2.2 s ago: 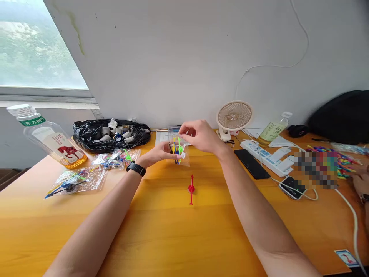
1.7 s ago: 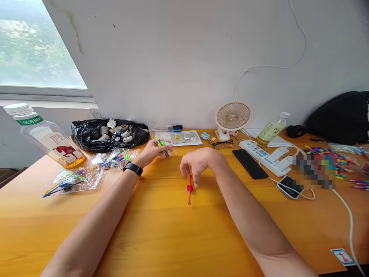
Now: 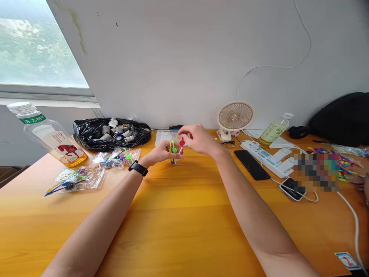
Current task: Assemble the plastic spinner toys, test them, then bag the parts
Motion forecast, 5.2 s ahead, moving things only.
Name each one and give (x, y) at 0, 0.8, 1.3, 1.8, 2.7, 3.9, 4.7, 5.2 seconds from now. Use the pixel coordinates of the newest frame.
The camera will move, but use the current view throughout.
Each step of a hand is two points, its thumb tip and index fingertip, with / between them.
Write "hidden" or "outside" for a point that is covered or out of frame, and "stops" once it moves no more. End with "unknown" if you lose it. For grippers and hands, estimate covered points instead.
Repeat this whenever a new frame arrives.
clear plastic bag of colorful spinner parts: (176, 150) (182, 153) (176, 151) (172, 150) (182, 206) (184, 205) (184, 197) (183, 203)
red plastic spinner arrow: (182, 143) hidden hidden hidden (190, 201) (192, 202) (192, 194) (191, 199)
left hand: (185, 157)/(183, 154) (181, 146)/(182, 141) (176, 135)/(174, 137) (173, 126)/(169, 129) (183, 181)/(179, 173) (180, 176)/(180, 175) (177, 176)/(176, 174) (184, 178)/(182, 179)
right hand: (184, 136)/(178, 138) (186, 136)/(182, 139) (186, 141)/(184, 141) (184, 147)/(182, 147) (187, 180)/(187, 173) (189, 177)/(187, 173) (193, 173)/(190, 171) (185, 180)/(185, 181)

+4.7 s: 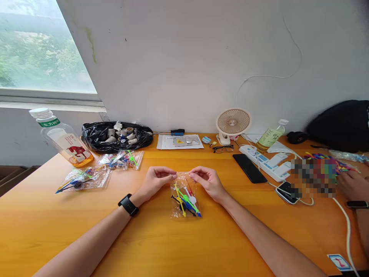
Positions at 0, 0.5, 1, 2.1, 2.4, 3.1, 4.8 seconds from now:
clear plastic bag of colorful spinner parts: (184, 197) (183, 202) (184, 202) (183, 199) (182, 197) (183, 199) (111, 158)
left hand: (177, 177)/(176, 175) (184, 179)/(182, 180) (179, 175)/(180, 180) (178, 178)/(178, 175) (177, 177)/(177, 177) (181, 180)/(178, 177) (143, 155)/(143, 156)
right hand: (192, 174)/(190, 173) (185, 181)/(185, 182) (188, 178)/(191, 182) (191, 177)/(187, 173) (189, 177)/(187, 176) (187, 180)/(186, 179) (192, 172)/(190, 173)

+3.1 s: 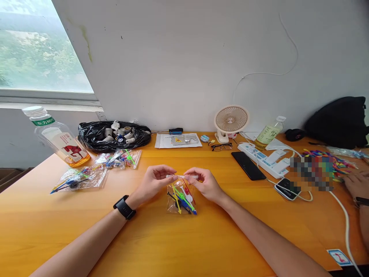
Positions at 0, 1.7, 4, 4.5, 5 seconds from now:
clear plastic bag of colorful spinner parts: (180, 196) (107, 157) (104, 158) stops
left hand: (178, 178)/(176, 175) (140, 153)/(140, 155) (208, 225)/(200, 203) (169, 200)/(172, 176) (165, 174)/(169, 163)
right hand: (185, 178)/(184, 177) (190, 170)/(188, 171) unknown

